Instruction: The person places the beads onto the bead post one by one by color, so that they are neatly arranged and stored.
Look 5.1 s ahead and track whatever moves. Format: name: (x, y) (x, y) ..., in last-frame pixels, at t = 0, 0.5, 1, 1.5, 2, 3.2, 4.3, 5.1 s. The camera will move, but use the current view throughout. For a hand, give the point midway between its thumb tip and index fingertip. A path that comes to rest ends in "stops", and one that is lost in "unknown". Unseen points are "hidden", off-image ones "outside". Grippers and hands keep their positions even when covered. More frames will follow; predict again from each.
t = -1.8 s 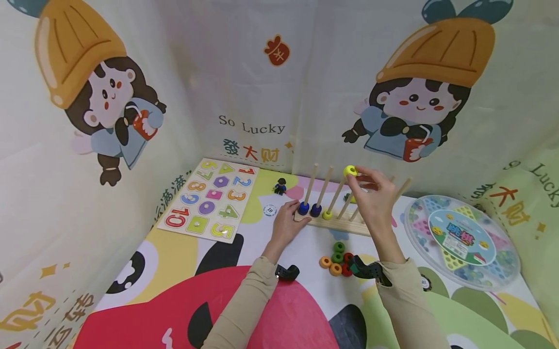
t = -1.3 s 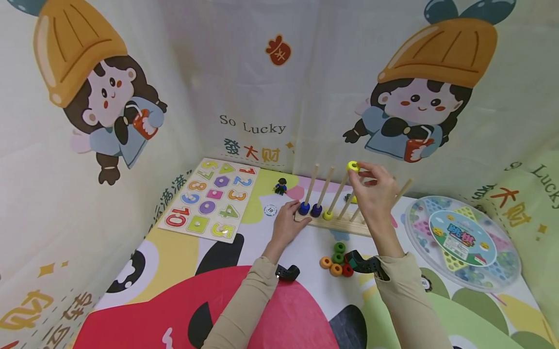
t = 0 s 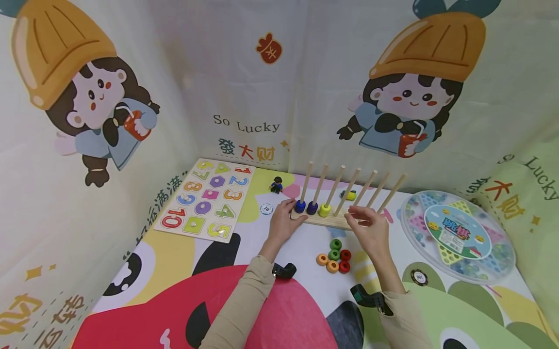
green bead: (335, 244) (335, 244) (335, 245) (336, 242) (339, 234) (363, 177) (336, 215) (336, 215)
right hand: (349, 213) (339, 238) (337, 239) (336, 239) (339, 234) (367, 177) (364, 190) (336, 250)

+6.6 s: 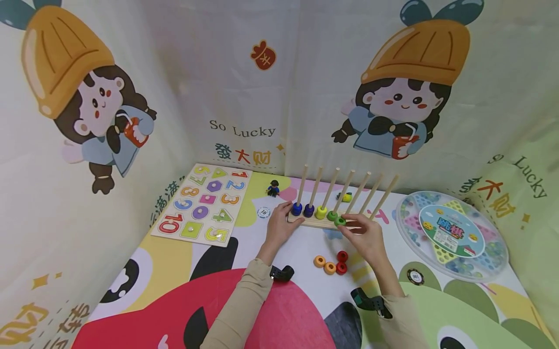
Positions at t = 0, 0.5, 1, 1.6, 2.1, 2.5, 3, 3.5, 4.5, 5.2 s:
green bead: (340, 222) (347, 201) (355, 179) (355, 169) (335, 210) stops
red bead: (342, 256) (342, 256) (342, 256) (342, 256) (342, 256) (342, 256) (342, 256) (342, 256) (341, 256) (346, 240)
right hand: (341, 224) (349, 203) (358, 180) (359, 169) (359, 169) (357, 183) (355, 210) (350, 237) (344, 261) (347, 242)

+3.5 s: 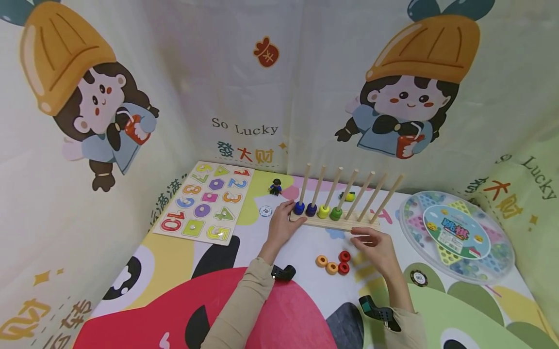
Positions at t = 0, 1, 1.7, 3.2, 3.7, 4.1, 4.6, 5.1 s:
red bead: (344, 256) (344, 257) (349, 241) (376, 172) (348, 217) stops
right hand: (352, 237) (347, 261) (350, 242) (379, 170) (383, 178) (380, 205) (373, 230) (362, 247)

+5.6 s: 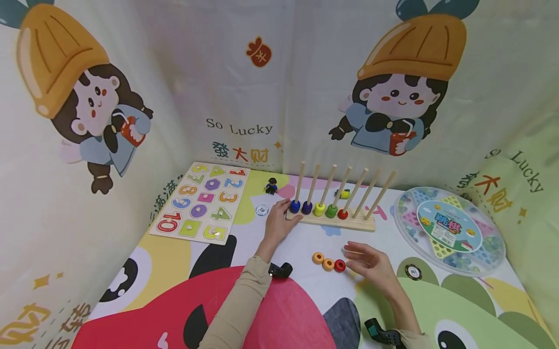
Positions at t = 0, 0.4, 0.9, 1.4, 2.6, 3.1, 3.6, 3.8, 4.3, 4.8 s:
red bead: (340, 266) (339, 265) (346, 248) (356, 215) (369, 167) (344, 210) stops
right hand: (348, 257) (341, 265) (348, 250) (361, 217) (373, 164) (372, 168) (367, 189) (362, 203) (350, 226) (343, 243)

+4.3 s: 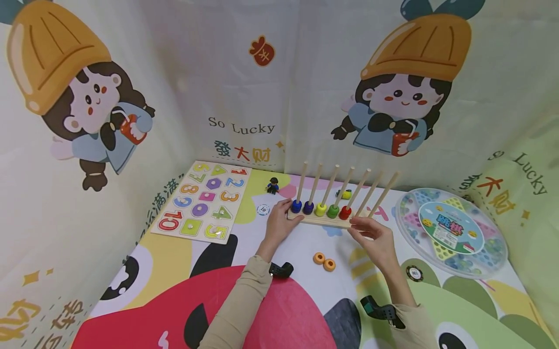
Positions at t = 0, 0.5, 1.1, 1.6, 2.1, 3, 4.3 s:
orange bead: (329, 265) (329, 265) (329, 265) (329, 266) (334, 257) (356, 223) (386, 169)
right hand: (352, 227) (344, 244) (333, 257) (332, 268) (337, 259) (361, 226) (394, 167)

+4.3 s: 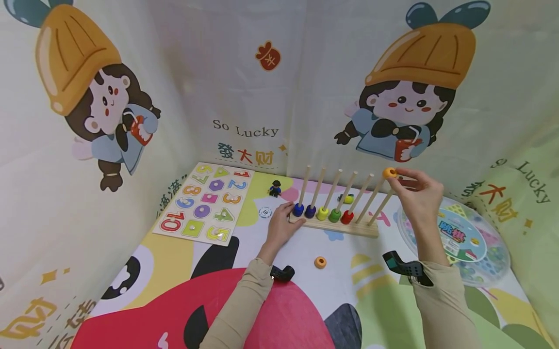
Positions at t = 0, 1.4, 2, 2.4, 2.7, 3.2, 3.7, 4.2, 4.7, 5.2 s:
orange bead: (390, 174) (358, 221) stops
orange bead: (321, 262) (321, 262) (321, 262) (321, 262) (321, 262) (331, 248) (354, 221) (378, 195) (390, 175) (380, 183)
right hand: (397, 172) (346, 234) (330, 252) (322, 264) (322, 262) (332, 250) (357, 223) (383, 194) (395, 173) (393, 171)

